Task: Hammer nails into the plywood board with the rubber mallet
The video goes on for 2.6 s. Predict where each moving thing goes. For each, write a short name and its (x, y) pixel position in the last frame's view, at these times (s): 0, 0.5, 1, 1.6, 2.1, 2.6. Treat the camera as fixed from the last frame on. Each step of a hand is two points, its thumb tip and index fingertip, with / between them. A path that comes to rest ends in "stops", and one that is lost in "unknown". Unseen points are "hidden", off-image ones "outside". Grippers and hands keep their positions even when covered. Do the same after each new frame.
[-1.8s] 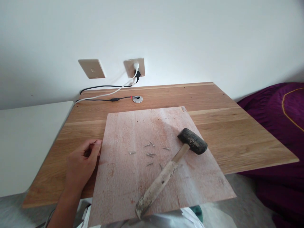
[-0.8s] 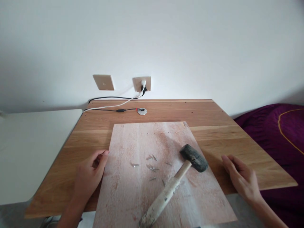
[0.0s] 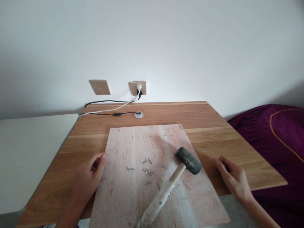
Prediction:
right hand: (212, 159)/(220, 171) (211, 159)/(219, 171) (212, 160)/(219, 172) (211, 160)/(219, 172) (211, 160)/(215, 170) (210, 160)/(213, 169)

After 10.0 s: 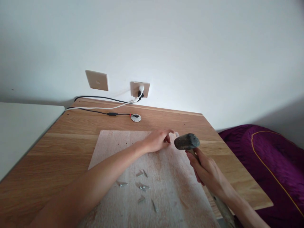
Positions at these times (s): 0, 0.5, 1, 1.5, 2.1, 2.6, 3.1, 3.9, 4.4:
rubber mallet with wooden handle: (189, 148) (189, 147) (187, 143) (192, 142) (186, 143) (183, 146) (185, 146) (187, 145) (189, 145)
right hand: (187, 153)/(185, 156) (188, 152)/(185, 154) (186, 148)/(185, 151) (189, 148)/(187, 150) (185, 147)/(185, 152) (183, 150)/(182, 154) (184, 151)/(182, 151) (186, 150)/(183, 151) (188, 151)/(184, 152)

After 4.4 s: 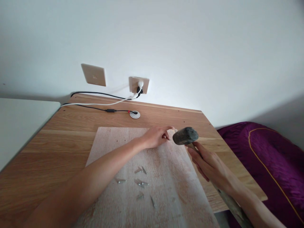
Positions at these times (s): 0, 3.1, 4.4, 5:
rubber mallet with wooden handle: (189, 142) hidden (188, 160) (187, 160)
small metal nail: (144, 170) (157, 143) (155, 146) (156, 147)
left hand: (165, 140)/(176, 132) (158, 144)/(161, 145) (157, 147)/(162, 145) (157, 149)/(161, 145)

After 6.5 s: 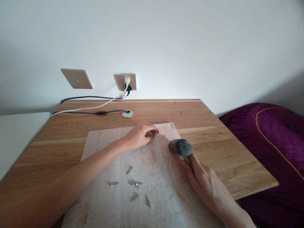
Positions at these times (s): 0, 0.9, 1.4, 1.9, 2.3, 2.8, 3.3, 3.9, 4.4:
rubber mallet with wooden handle: (184, 155) (183, 154) (184, 153) (171, 138) (170, 139) (173, 135) (169, 139) (172, 136) (169, 138)
left hand: (152, 136)/(158, 135) (154, 136)/(159, 137) (151, 137)/(159, 134) (152, 137)/(160, 132) (152, 137)/(161, 129) stops
right hand: (184, 162)/(181, 159) (184, 163)/(182, 157) (183, 161)/(182, 160) (170, 145)/(169, 145) (169, 146)/(168, 145) (172, 144)/(171, 143) (170, 145)/(169, 146) stops

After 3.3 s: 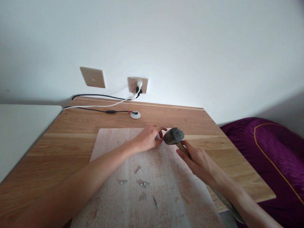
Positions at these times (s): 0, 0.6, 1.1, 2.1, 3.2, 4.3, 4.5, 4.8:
rubber mallet with wooden handle: (178, 142) (180, 140) (177, 142) (186, 137) (175, 141) (175, 142) stops

